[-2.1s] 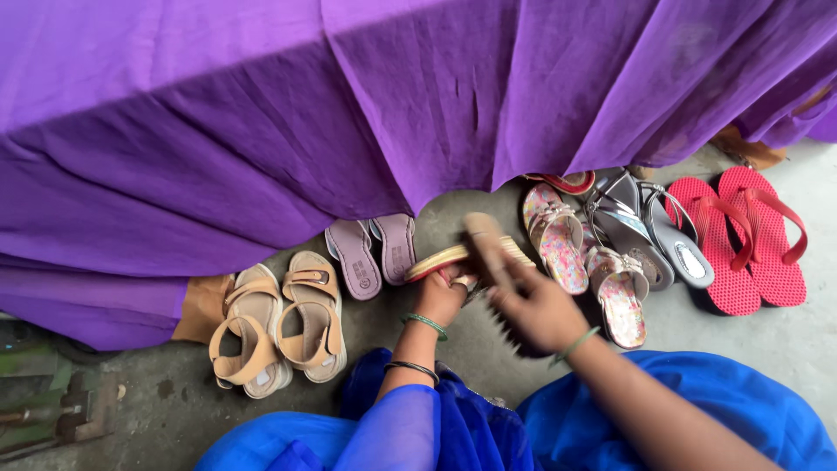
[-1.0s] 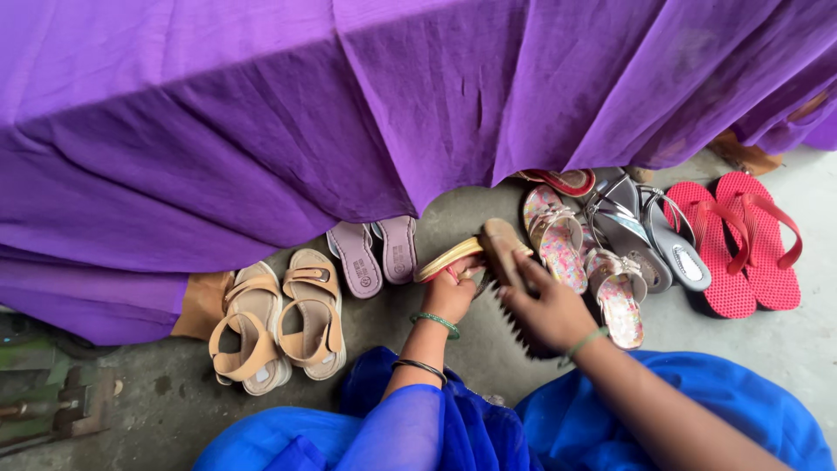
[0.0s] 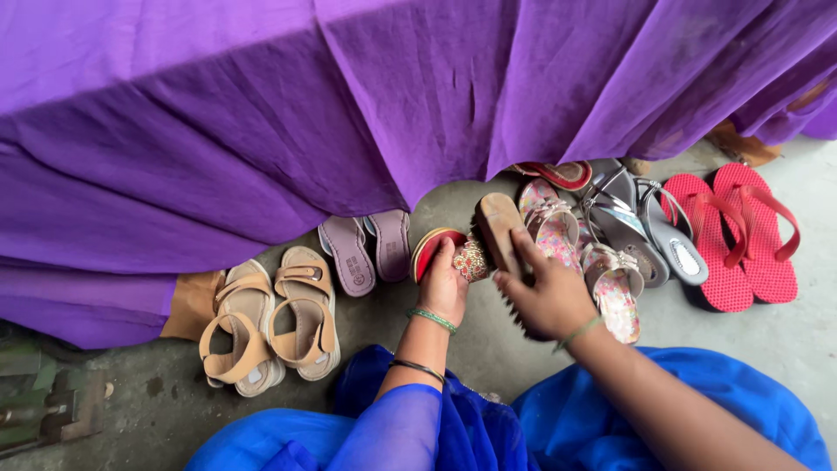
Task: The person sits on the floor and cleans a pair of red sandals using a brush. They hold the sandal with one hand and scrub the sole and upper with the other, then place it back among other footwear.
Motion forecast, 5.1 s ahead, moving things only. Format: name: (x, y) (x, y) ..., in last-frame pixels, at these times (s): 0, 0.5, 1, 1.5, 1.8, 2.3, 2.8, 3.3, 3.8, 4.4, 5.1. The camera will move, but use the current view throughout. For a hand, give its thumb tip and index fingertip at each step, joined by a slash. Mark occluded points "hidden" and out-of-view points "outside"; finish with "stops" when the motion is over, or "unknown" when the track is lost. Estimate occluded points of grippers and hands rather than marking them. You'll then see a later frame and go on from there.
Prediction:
red sandal with gold embroidered strap: (468, 254) (465, 235) (471, 247) (494, 246) (471, 247) (482, 243) (473, 239) (464, 237) stops
wooden shoe brush: (511, 255) (487, 285) (507, 255) (531, 238) (507, 254) (520, 242) (515, 270) (542, 246) (512, 273) (509, 271) (521, 256)
left hand: (445, 238)/(470, 231) (449, 229)/(485, 222) (461, 237)/(494, 233) (473, 240)/(506, 230) (456, 235)/(492, 223) (460, 237)/(497, 229) (431, 225)/(487, 214) (421, 228)/(472, 214) stops
right hand: (494, 291)/(515, 240) (480, 309)/(503, 256) (494, 284)/(522, 241) (505, 266)/(538, 227) (494, 287)/(522, 244) (498, 273)/(530, 225) (495, 302)/(524, 240) (516, 293)/(541, 239) (507, 306)/(522, 245) (505, 304)/(519, 243) (506, 298)/(524, 240)

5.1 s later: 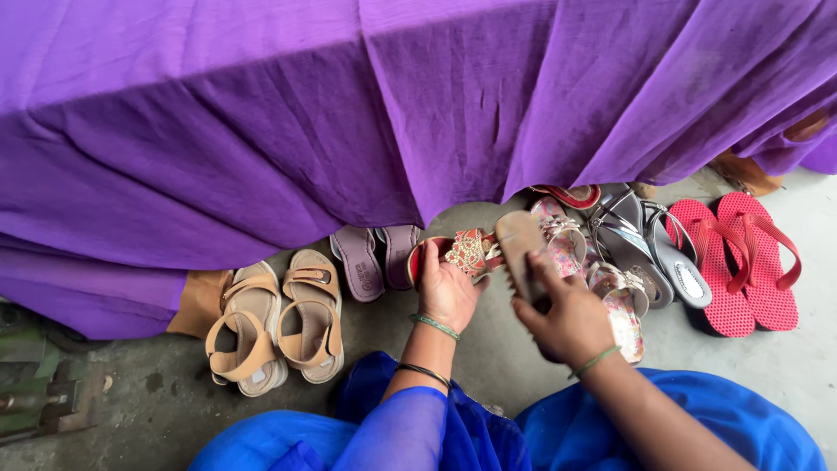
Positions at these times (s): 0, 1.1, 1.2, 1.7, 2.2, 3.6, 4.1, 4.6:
left hand: (429, 239)/(477, 230) (444, 242)/(476, 233) (445, 240)/(481, 234) (448, 240)/(482, 235) (441, 238)/(485, 233) (441, 239)/(493, 234) (441, 236)/(497, 231) (444, 238)/(507, 238)

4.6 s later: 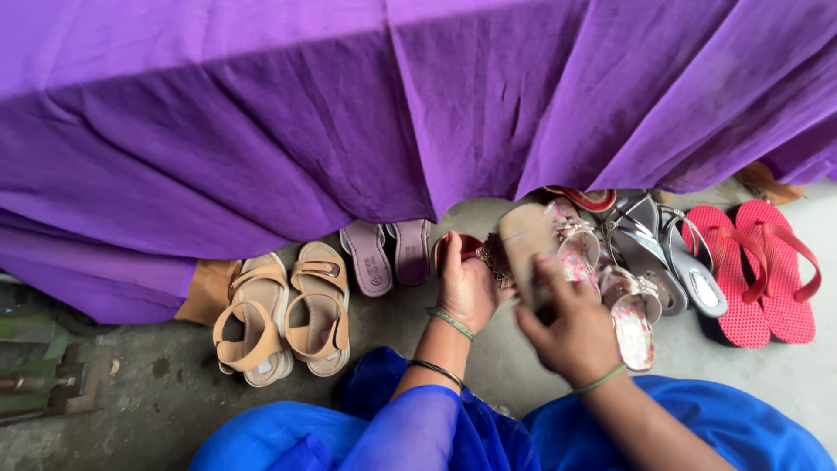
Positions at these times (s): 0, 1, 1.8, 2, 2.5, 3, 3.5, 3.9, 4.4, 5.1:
red sandal with gold embroidered strap: (492, 255) (498, 258) (474, 257) (495, 264) (471, 260) (476, 255) (470, 250) (477, 255) stops
wooden shoe brush: (536, 266) (547, 262) (517, 273) (543, 261) (517, 285) (533, 266) (511, 279) (522, 275) (535, 273) (501, 312)
left hand: (451, 235)/(515, 237) (450, 236)/(514, 237) (450, 233)/(506, 231) (469, 237)/(513, 242) (461, 242)/(479, 240) (437, 239)/(490, 231) (436, 240)/(488, 229) (438, 239)/(499, 230) (442, 240)/(505, 236) (435, 242)/(495, 240)
right hand: (518, 302)/(542, 246) (522, 301)/(547, 246) (510, 309)/(528, 251) (514, 302)/(539, 249) (511, 317)/(530, 266) (506, 304)/(533, 253) (508, 306)/(528, 253) (510, 308)/(533, 258) (516, 295)/(542, 254) (493, 329)/(520, 276)

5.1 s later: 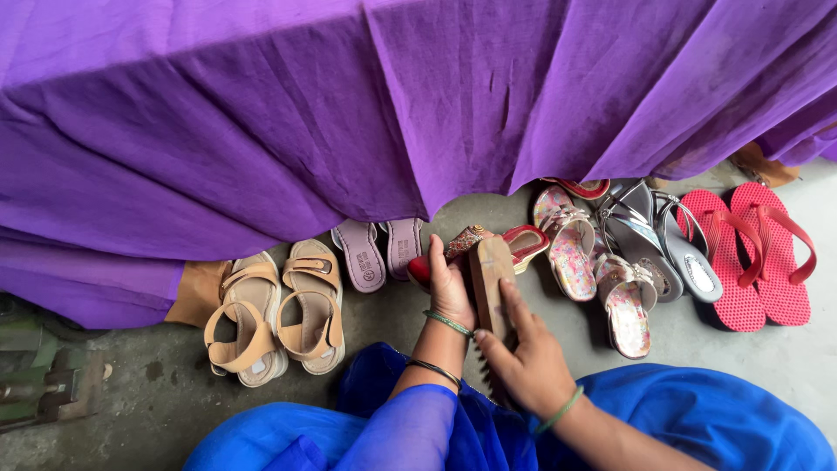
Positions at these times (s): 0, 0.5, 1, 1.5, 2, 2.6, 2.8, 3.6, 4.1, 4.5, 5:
red sandal with gold embroidered strap: (473, 249) (475, 251) (480, 251) (482, 249) (483, 248) (472, 248) (486, 249) (481, 250) (481, 254) (470, 267) (478, 273)
wooden shoe brush: (496, 307) (515, 278) (532, 270) (529, 272) (524, 281) (496, 302) (535, 267) (524, 273) stops
left hand: (428, 237)/(490, 234) (430, 237)/(497, 231) (434, 239)/(497, 233) (440, 238)/(508, 230) (444, 238)/(513, 229) (435, 234)/(501, 229) (445, 240)/(512, 234) (442, 241)/(509, 235) (430, 247)/(495, 233) (414, 260)/(474, 242) (451, 261)/(465, 258)
right hand: (488, 324)/(515, 270) (498, 302)/(529, 254) (508, 291)/(540, 250) (511, 291)/(541, 251) (507, 295)/(536, 252) (486, 320)/(512, 270) (517, 275)/(545, 243) (509, 280)/(535, 243) stops

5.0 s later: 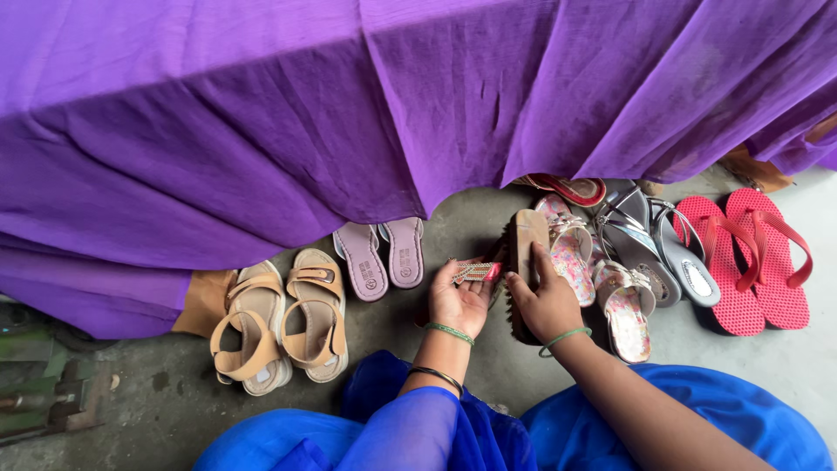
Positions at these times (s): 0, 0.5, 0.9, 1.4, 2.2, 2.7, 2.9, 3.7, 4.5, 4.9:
red sandal with gold embroidered strap: (479, 275) (481, 277) (507, 311) (489, 299) (494, 254) (491, 253) (489, 248) (489, 251) (493, 270) (499, 286)
wooden shoe brush: (527, 272) (525, 296) (557, 270) (557, 275) (510, 286) (533, 259) (506, 297) (501, 298) (520, 286) (532, 271)
left hand: (451, 263)/(465, 260) (461, 262)/(478, 259) (488, 264)/(500, 280) (520, 275)/(510, 299) (436, 247)/(497, 235) (431, 250)/(505, 231) (424, 249)/(491, 230) (425, 250)/(494, 237) (492, 254)/(493, 248) (456, 242)/(513, 253)
right hand: (507, 281)/(534, 247) (503, 306)/(526, 266) (544, 268)/(567, 241) (550, 268)/(578, 247) (505, 313)/(523, 256) (516, 297)/(538, 241) (507, 317)/(520, 255) (504, 323)/(517, 261) (499, 308)/(530, 266) (510, 292)/(540, 254)

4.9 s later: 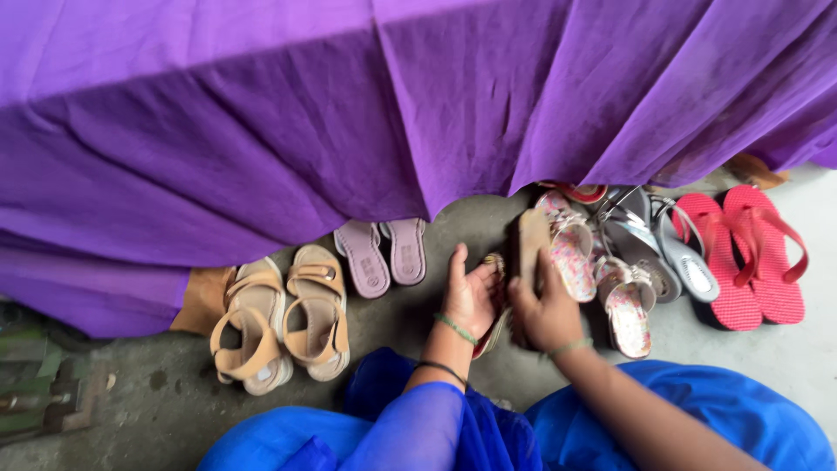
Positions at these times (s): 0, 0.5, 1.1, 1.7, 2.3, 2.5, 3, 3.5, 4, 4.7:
red sandal with gold embroidered strap: (497, 288) (489, 259) (499, 281) (497, 267) (499, 275) (494, 272) (501, 279) (499, 267) (502, 254) (504, 254)
wooden shoe brush: (530, 272) (492, 321) (528, 261) (503, 296) (534, 261) (515, 278) (533, 256) (519, 270) (505, 288) (506, 303)
left hand: (455, 244)/(510, 255) (420, 253)/(484, 239) (427, 252)/(506, 245) (421, 253)/(498, 241) (432, 248)/(510, 237) (425, 246)/(502, 231) (437, 248)/(514, 241) (432, 244)/(504, 229) (441, 246)/(514, 238) (446, 247)/(510, 240)
right hand: (508, 293)/(538, 256) (487, 326)/(512, 274) (504, 290)/(538, 248) (496, 309)/(527, 260) (510, 289)/(543, 249) (502, 297)/(534, 250) (509, 285)/(541, 241) (511, 294)/(533, 246) (496, 306)/(519, 251) (501, 317)/(520, 259)

